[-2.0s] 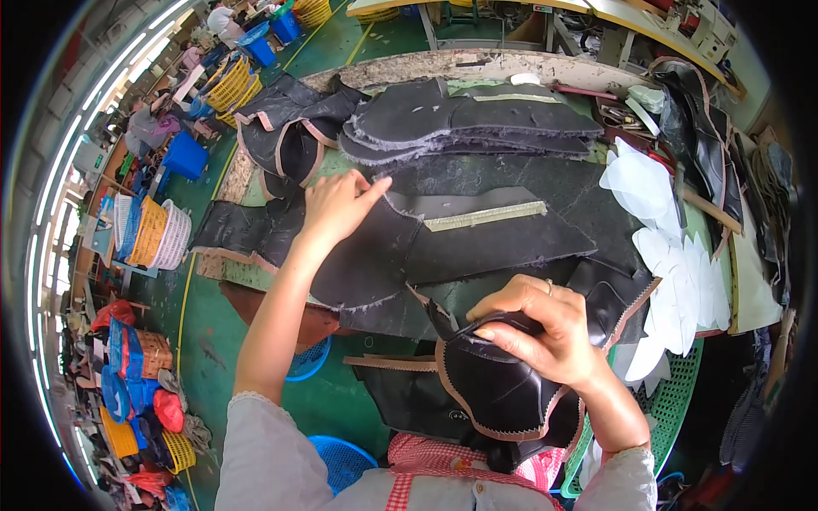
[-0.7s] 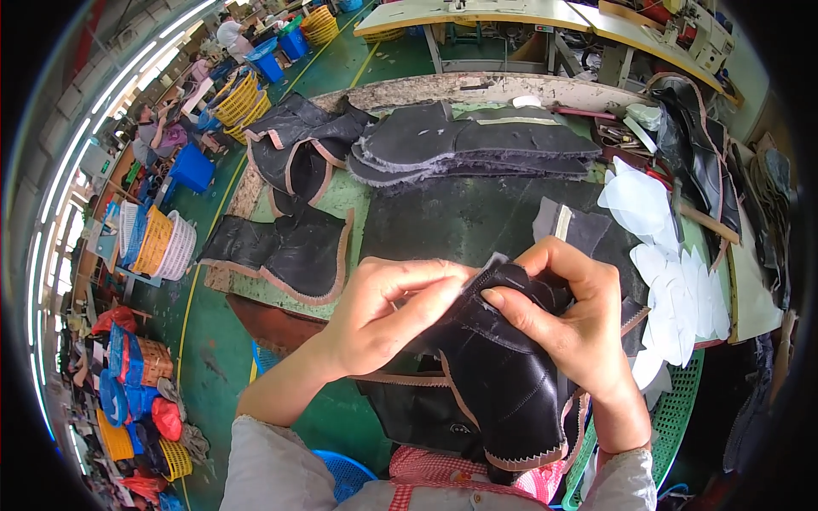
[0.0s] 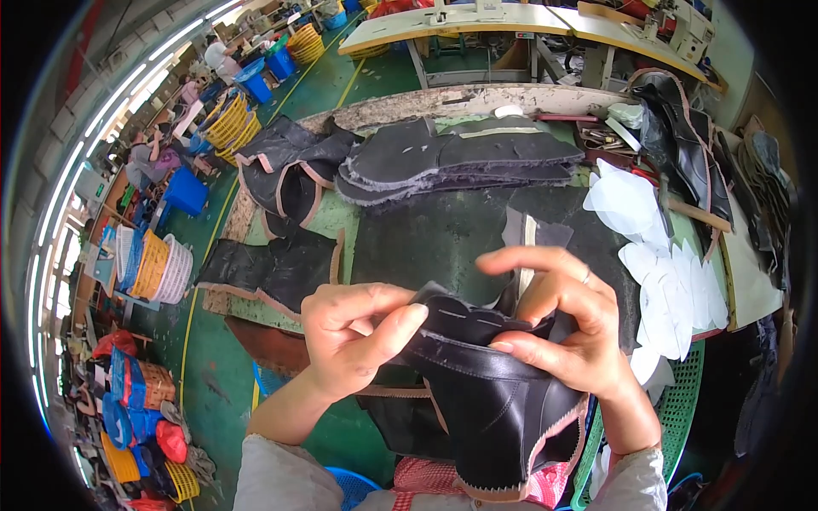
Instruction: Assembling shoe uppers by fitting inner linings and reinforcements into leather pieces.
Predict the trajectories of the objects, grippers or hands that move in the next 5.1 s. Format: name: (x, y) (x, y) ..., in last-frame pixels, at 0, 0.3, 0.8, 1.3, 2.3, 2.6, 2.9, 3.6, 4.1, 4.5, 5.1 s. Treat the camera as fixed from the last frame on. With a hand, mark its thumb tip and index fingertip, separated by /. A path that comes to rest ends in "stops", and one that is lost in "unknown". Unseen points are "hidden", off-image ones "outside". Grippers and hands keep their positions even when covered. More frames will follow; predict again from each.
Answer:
black leather boot upper: (492, 402) (493, 407) (476, 410) (472, 424) (485, 423) (488, 431) (499, 406) (512, 397) (504, 390) (502, 391) (501, 373)
grey fur boot lining: (530, 243) (547, 261) (561, 322) (508, 370) (505, 376) (521, 375) (549, 339) (563, 327) (547, 329) (542, 337) (541, 322)
left hand: (415, 308)/(419, 303) (435, 328)/(445, 306) (426, 346)/(394, 344) (414, 369)/(448, 294) (427, 404)/(451, 360) (486, 401)/(459, 380) (503, 369)/(486, 349) (530, 362)/(498, 346) (522, 354)/(517, 331) (520, 357)/(519, 332) (508, 347)/(502, 331)
right hand: (489, 355)/(530, 334) (488, 354)/(529, 338) (533, 399)/(569, 369) (543, 401)/(587, 378) (567, 401)/(604, 379) (559, 397)/(592, 381) (576, 357)/(593, 342) (564, 355)/(592, 350) (588, 338)/(580, 323) (580, 346)/(575, 335) (619, 290)/(609, 303)

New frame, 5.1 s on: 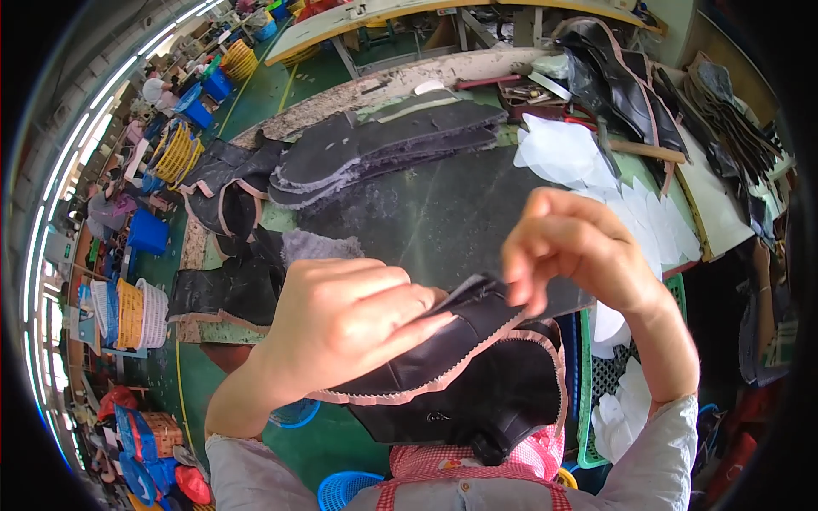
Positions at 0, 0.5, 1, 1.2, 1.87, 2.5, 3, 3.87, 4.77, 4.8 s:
black leather boot upper: (435, 347) (387, 131) (417, 282) (402, 326) (363, 252) (396, 236) (399, 242) (385, 244) (378, 241) (378, 243)
grey fur boot lining: (460, 289) (267, 107) (357, 235) (414, 227) (402, 280) (428, 280) (423, 284) (427, 265) (415, 261) (413, 262)
left hand: (432, 320)/(419, 304) (301, 123)/(280, 135) (301, 188)/(300, 175) (329, 274)/(345, 278) (357, 317)/(337, 255) (379, 293)/(404, 276) (415, 254)/(390, 246) (443, 346)/(464, 287) (432, 334)/(458, 308) (420, 321)/(445, 297)
right hand: (537, 239)/(533, 256) (406, 256)/(451, 183) (451, 184)/(442, 167) (434, 284)/(418, 281) (530, 193)/(538, 170) (492, 282)/(483, 258) (499, 298)/(491, 265) (478, 222)/(481, 204) (465, 322)/(444, 258) (471, 320)/(452, 249)

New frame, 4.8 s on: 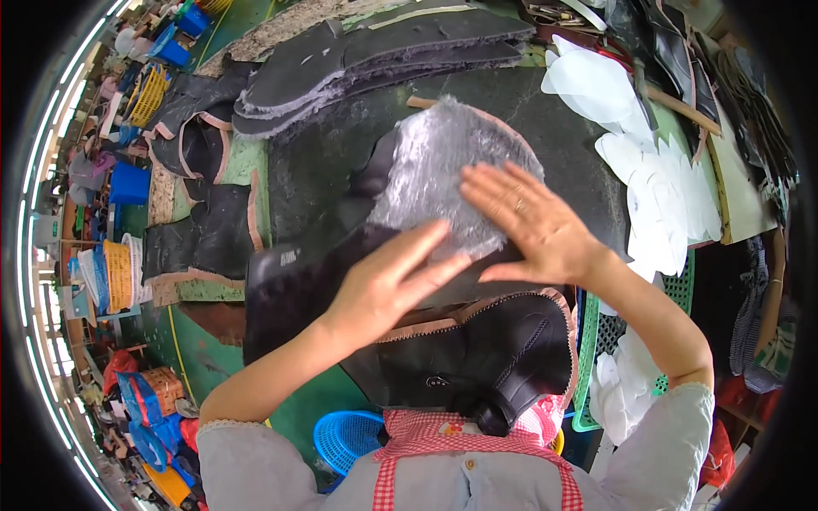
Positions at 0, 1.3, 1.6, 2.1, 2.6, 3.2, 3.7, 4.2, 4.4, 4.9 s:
black leather boot upper: (371, 176) (435, 109) (437, 177) (420, 289) (468, 305) (473, 254) (488, 278) (510, 243) (494, 225) (463, 210)
grey fur boot lining: (415, 202) (405, 354) (583, 59) (579, 199) (635, 237) hidden hidden hidden hidden hidden
left hand: (421, 275)/(454, 247) (217, 96)/(261, 53) (268, 177)/outside (413, 231)/(416, 91) (394, 261)/(381, 36) (332, 216)/(272, 154) (347, 211)/(330, 107) (397, 105)/(233, 152) (395, 81)/(350, 1) (368, 35)/outside
right hand: (482, 276)/(465, 187) (497, 213)/(469, 158) (497, 185)/(480, 132) (534, 284)/(521, 259) (553, 315)/(554, 229) (579, 240)/(569, 209) (609, 236)/(581, 168) (576, 163)/(584, 78) (578, 149)/(591, 91) (572, 130)/(507, 97)

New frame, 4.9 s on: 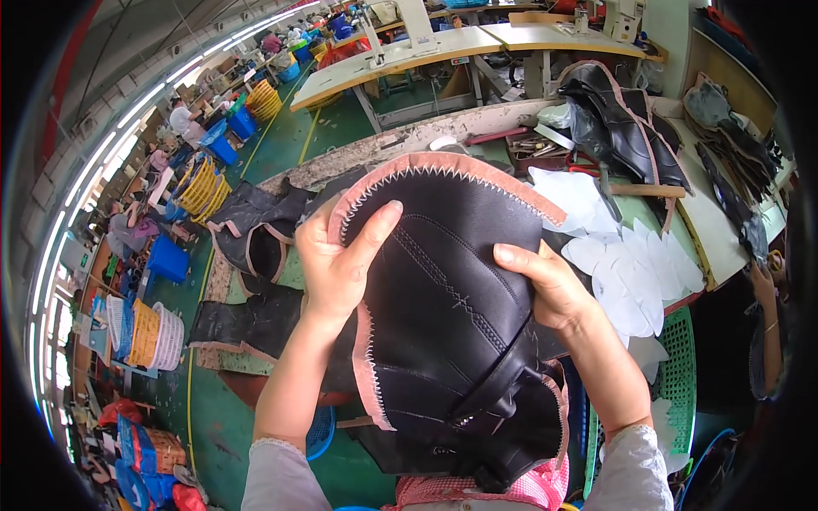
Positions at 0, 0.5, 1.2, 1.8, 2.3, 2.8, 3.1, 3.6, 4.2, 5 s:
black leather boot upper: (447, 300) (448, 288) (443, 295) (489, 290) (522, 301) (526, 382) (501, 430) (490, 441) stops
grey fur boot lining: hidden hidden (433, 407) (389, 407) (399, 387) hidden hidden hidden hidden hidden
white notched heel reinforcement: hidden hidden hidden hidden hidden hidden hidden (653, 299) (685, 193) (580, 212)
left hand: (394, 210)/(391, 177) (400, 246)/(406, 208) (387, 276)/(376, 243) (427, 337)/(426, 244) (420, 337)/(448, 312) (391, 460)/(406, 449) (427, 493)/(449, 485) (610, 348)/(635, 320) (607, 352)/(628, 320) (253, 328)/(258, 320)
right hand: (495, 246)/(469, 233) (496, 250)/(486, 214) (489, 286)/(464, 280) (496, 301)/(466, 303) (495, 344)/(478, 307) (528, 447)/(518, 428) (550, 463)/(557, 492) (661, 318)/(658, 310) (722, 202)/(711, 200) (614, 242)/(605, 227)

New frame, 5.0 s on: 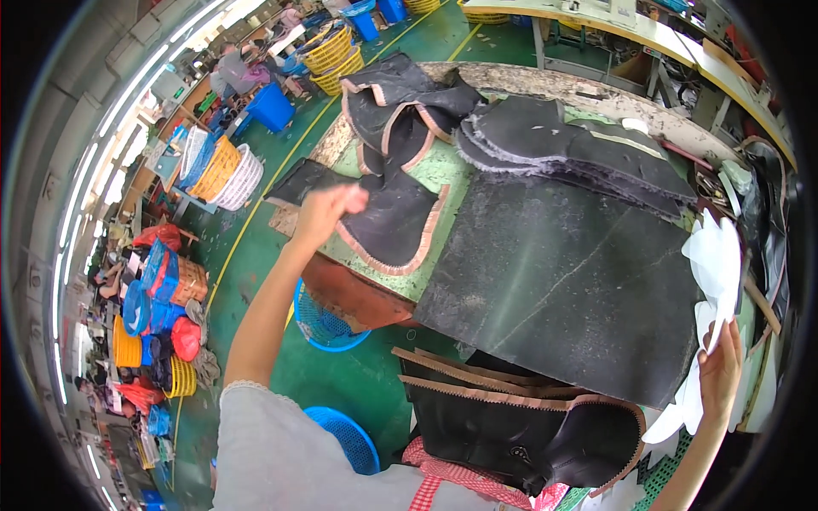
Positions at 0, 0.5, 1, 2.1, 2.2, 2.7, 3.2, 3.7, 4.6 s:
black leather boot upper: (377, 217) (380, 211) (507, 163) (608, 304) (608, 304) (626, 305) (626, 296) (598, 293) (600, 273)
white notched heel reinforcement: (722, 287) hidden hidden (546, 302) (539, 311) (542, 297) (542, 303) (512, 235) (522, 208)
white half-moon toe reinforcement: hidden hidden hidden hidden hidden hidden (720, 265) (720, 265) (766, 218)
left hand: (366, 207)/(376, 201) (356, 241)/(396, 218) (539, 194)/(547, 165) (519, 279)/(506, 288) (509, 290)/(495, 291) (525, 303)/(554, 263) (512, 304)/(535, 299) (567, 369)/(614, 342) (689, 333)/(703, 292)

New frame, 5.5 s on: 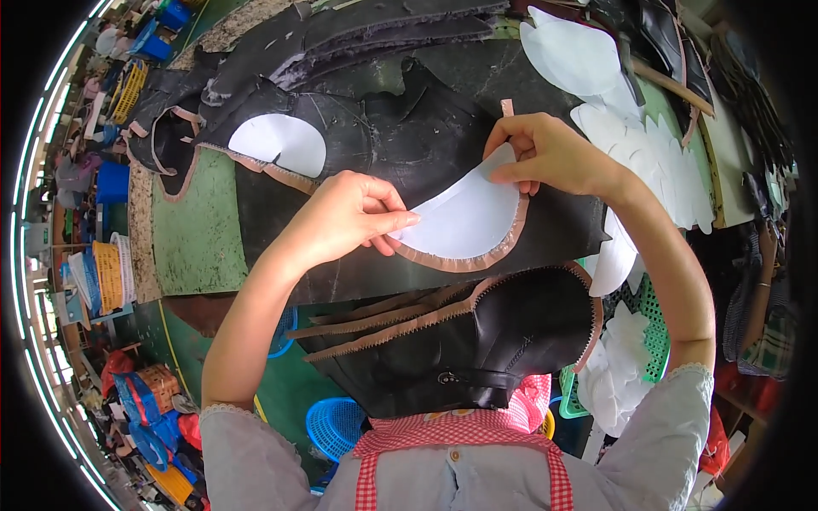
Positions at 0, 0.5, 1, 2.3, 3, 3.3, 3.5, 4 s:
black leather boot upper: (383, 160) (383, 160) (300, 53) (444, 319) (425, 144) (392, 227) (354, 338) (353, 362)
white half-moon toe reinforcement: (463, 217) (454, 210) hidden hidden (350, 188) hidden hidden hidden
grey fur boot lining: (332, 28) (332, 28) (332, 28) (332, 28) (177, 31) (208, 39) (267, 185) (267, 202)
left hand: (414, 216)/(402, 226) (343, 195)/(401, 160) (224, 57)/(315, 47) (307, 167)/(308, 159) (118, 42)/(133, 31) (170, 103)/(176, 90) (264, 209)/(325, 167) (331, 267)/(314, 246)
right hand: (498, 176)/(493, 162) (491, 279)/(482, 213) (455, 167)/(415, 127) (339, 209)/(337, 187) (377, 45)/(394, 49) (308, 127)/(326, 123) (306, 241)/(309, 212) (336, 251)/(338, 206)

